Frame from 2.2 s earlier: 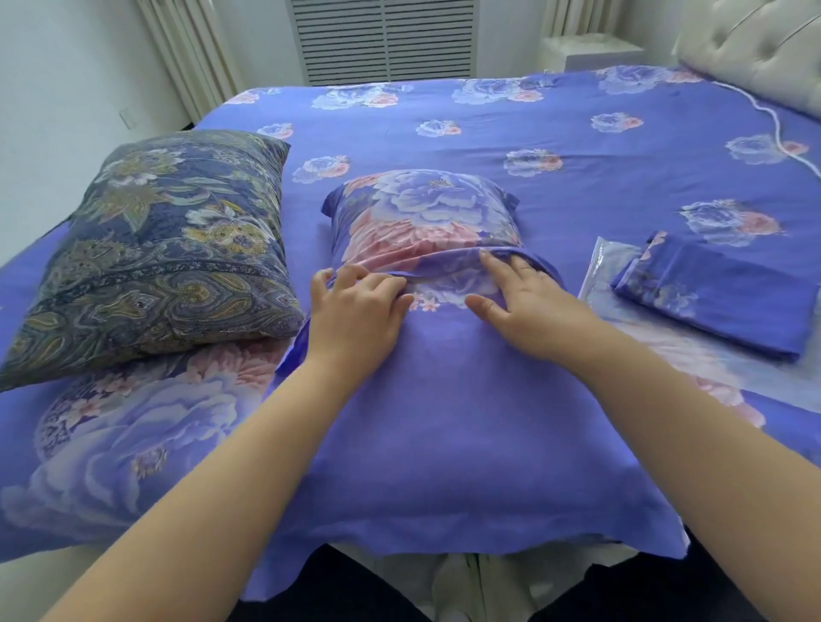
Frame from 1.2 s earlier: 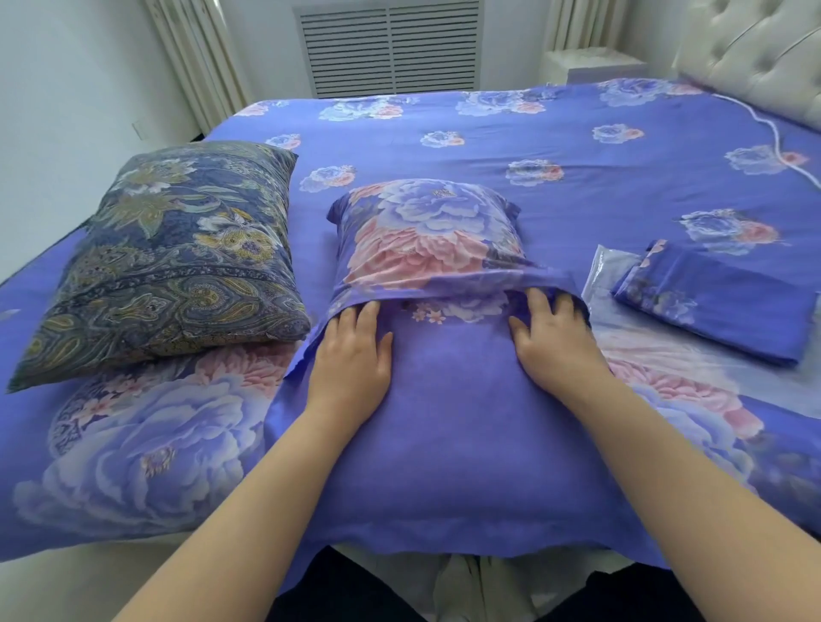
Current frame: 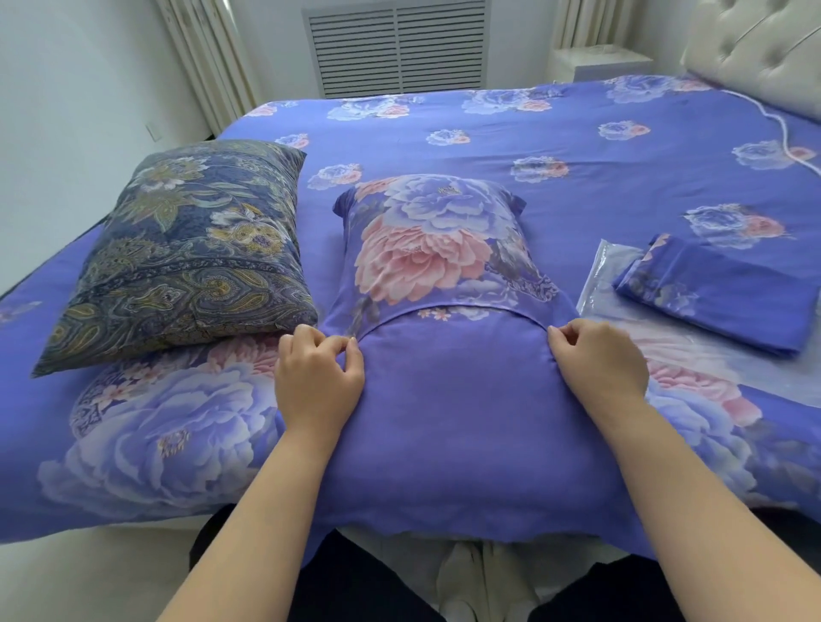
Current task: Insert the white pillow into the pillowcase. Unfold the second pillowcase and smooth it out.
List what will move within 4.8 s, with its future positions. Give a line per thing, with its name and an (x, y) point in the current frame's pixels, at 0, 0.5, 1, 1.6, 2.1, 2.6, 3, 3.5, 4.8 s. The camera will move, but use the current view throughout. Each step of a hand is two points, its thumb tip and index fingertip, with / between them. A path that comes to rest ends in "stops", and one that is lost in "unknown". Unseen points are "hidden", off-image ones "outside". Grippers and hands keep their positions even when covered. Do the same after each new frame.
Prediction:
pillow in purple floral pillowcase: (449, 336) (449, 338) (457, 321) (450, 270) (464, 287) (479, 263) (548, 99) (422, 54) (443, 110)
left hand: (347, 340)/(345, 350) (378, 319)/(366, 301) (362, 319)/(375, 327) (320, 272)/(330, 275) (448, 332)/(410, 313) (472, 328)/(468, 336) (429, 209)/(424, 208) (371, 237)/(353, 220) (411, 308)/(418, 304)
right hand: (557, 326)/(561, 338) (498, 298)/(515, 286) (493, 276)/(494, 306) (384, 242)/(407, 242) (472, 337)/(481, 367) (541, 291)/(565, 302) (593, 184)/(590, 182) (431, 158)/(445, 145) (648, 289)/(648, 282)

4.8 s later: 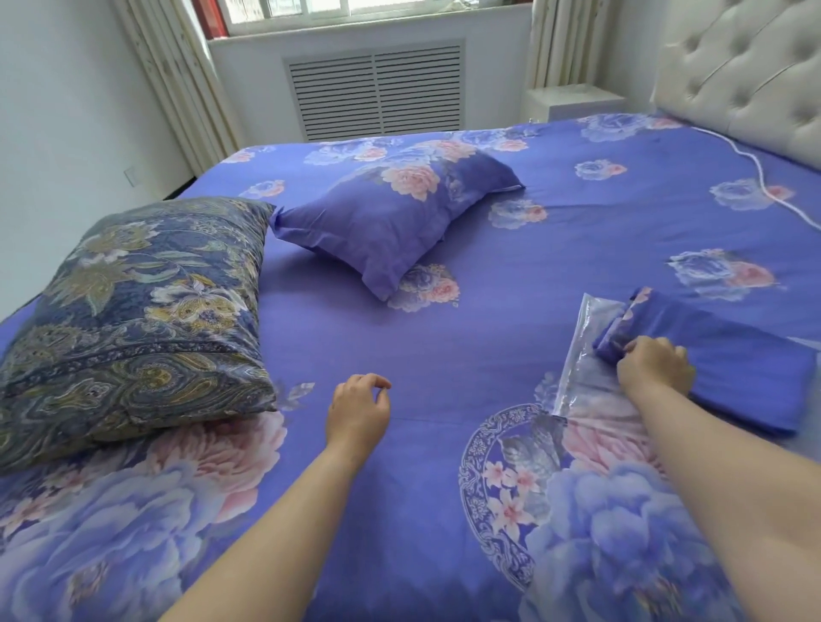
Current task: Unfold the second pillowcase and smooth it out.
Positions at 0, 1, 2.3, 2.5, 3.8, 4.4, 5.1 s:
purple floral pillowcase: (716, 359) (492, 425) (415, 391) (405, 400) outside (433, 502) (433, 427)
left hand: (378, 391)/(386, 384) (442, 353)/(426, 377) (182, 306)/(185, 301) (50, 233)/(65, 240) unknown
right hand: (639, 359)/(638, 348) (529, 226)/(543, 194) (658, 239)/(645, 277) (574, 268)/(604, 226) unknown

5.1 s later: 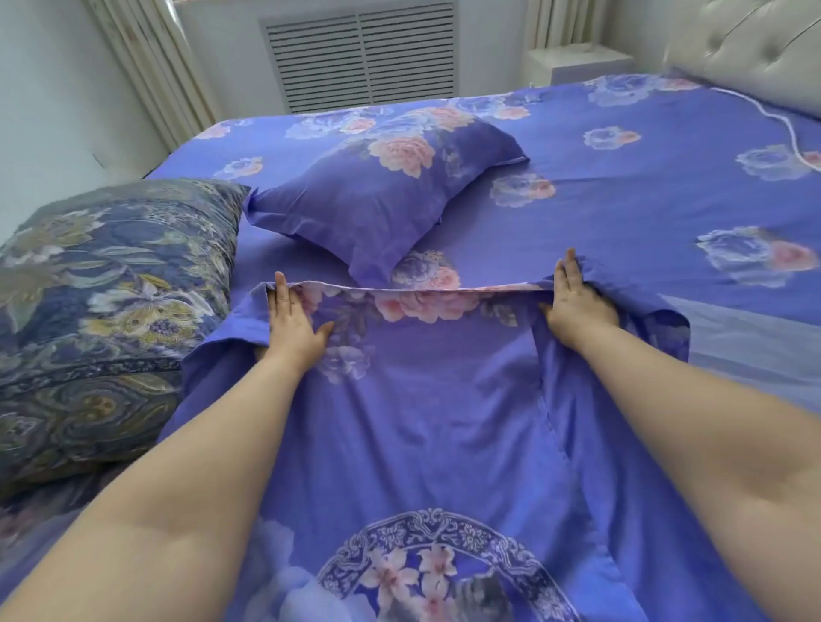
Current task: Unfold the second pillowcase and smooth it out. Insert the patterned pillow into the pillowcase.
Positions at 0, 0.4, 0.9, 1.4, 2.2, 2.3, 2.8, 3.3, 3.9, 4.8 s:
purple floral pillowcase: (436, 449) (431, 445) (439, 474) (411, 478) (391, 481) stops
dark paisley patterned pillow: (109, 314) (109, 314) (109, 314) (109, 314) (137, 312) (134, 309) (76, 289) (184, 319) (203, 352) (585, 397)
left hand: (332, 320)/(281, 286) (321, 336)/(300, 322) (398, 454)/(378, 416) (353, 415)/(338, 399) (112, 391)/(70, 465) (93, 375)/(115, 423) outside outside (8, 510)/outside (334, 435)/(344, 423)
right hand: (545, 302)/(564, 262) (547, 316)/(561, 268) (488, 428)/(500, 421) (402, 431)/(407, 400) (271, 454)/(264, 433) (253, 480)/(252, 456) (213, 542)/(235, 467) (256, 388)/(238, 394) (165, 434)/(211, 415) outside

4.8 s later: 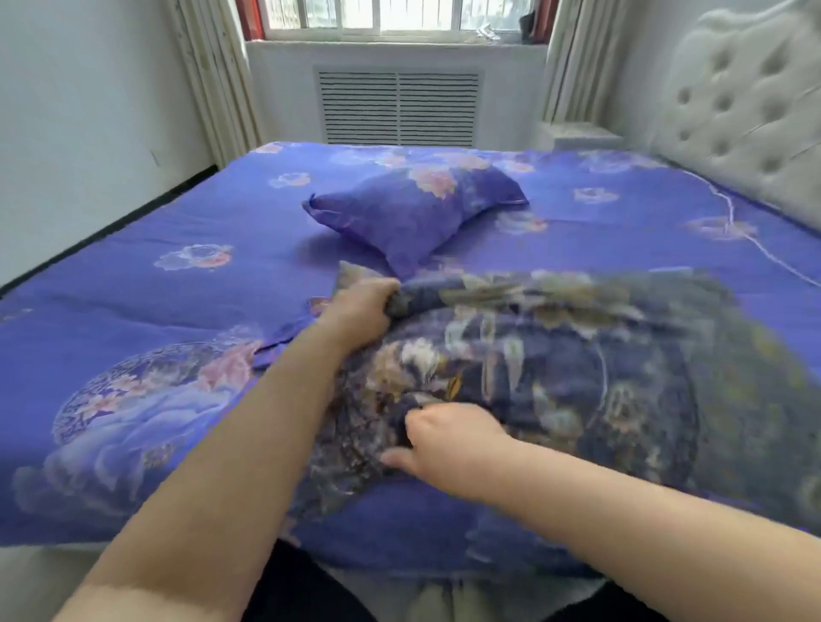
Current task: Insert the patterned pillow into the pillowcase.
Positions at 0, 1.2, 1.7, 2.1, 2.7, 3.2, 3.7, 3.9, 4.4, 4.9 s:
purple floral pillowcase: (289, 340) (289, 340) (289, 340) (289, 340) (289, 340) (289, 340) (334, 405) (344, 391) (357, 390) (353, 421)
dark paisley patterned pillow: (552, 378) (555, 381) (553, 377) (566, 395) (559, 395) (563, 361) (582, 364) (592, 366) (597, 378) (598, 381)
left hand: (393, 318)/(399, 314) (444, 355)/(419, 379) (433, 418)/(416, 349) (441, 416)/(450, 347) (412, 411)/(399, 402) (333, 282)/(340, 286) (397, 389)/(405, 390) (436, 396)/(436, 362) (428, 414)/(417, 398) (388, 400)/(378, 372)
right hand: (388, 465)/(424, 442) (436, 374)/(417, 335) (420, 390)/(416, 366) (433, 394)/(429, 374) (414, 445)/(396, 364) (467, 315)/(475, 304) (488, 315)/(485, 303) (501, 305)/(505, 293) (527, 320)/(525, 310) (513, 350)/(512, 345)

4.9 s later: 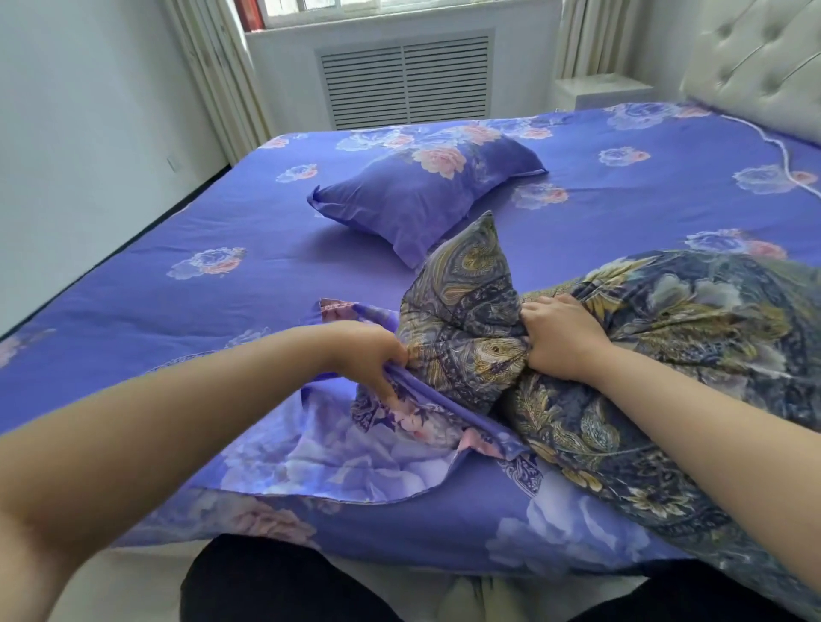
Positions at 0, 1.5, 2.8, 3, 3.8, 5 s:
purple floral pillowcase: (359, 430) (381, 368) (397, 370) (423, 348) (412, 352) (428, 339)
dark paisley patterned pillow: (629, 372) (639, 351) (638, 347) stops
left hand: (394, 405)/(383, 375) (466, 338)/(440, 346) (504, 405)/(522, 363) (454, 396)/(432, 340) (429, 394)/(416, 393) (436, 323)/(421, 317)
right hand: (530, 343)/(527, 337) (480, 349)/(486, 289) (476, 322)/(503, 330) (550, 279)/(541, 287) (548, 250)/(532, 239) (737, 332)/(720, 347)

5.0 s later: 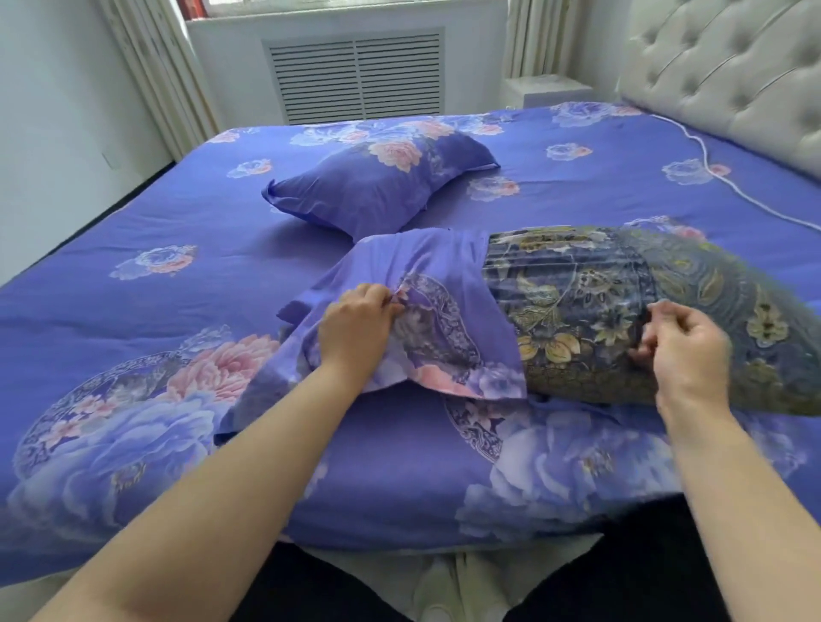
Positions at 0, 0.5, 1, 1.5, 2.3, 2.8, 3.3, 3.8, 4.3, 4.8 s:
purple floral pillowcase: (391, 321) (388, 321) (490, 311) (417, 370) (406, 368) (400, 324) (404, 347) (396, 346) (396, 355) (407, 364)
dark paisley patterned pillow: (584, 314) (588, 317) (613, 111) (381, 172) (371, 178) (348, 176) (326, 175) (316, 183) (312, 193) (305, 201)
left hand: (398, 306)/(384, 301) (391, 373)/(410, 312) (438, 258)/(442, 260) (300, 374)/(312, 386) (298, 274)/(295, 292) (280, 166)/(284, 157) (316, 279)/(292, 279) (286, 399)/(298, 426) (279, 425)/(323, 444) (244, 429)/(237, 431)
right hand: (663, 298)/(649, 313) (490, 352)/(466, 369) (520, 169)/(520, 170) (451, 290)/(476, 275) (448, 227)/(459, 235) (474, 150)/(470, 139) (460, 262)/(466, 286) (492, 310)/(487, 334) (494, 345)/(499, 344) (544, 414)/(542, 386)

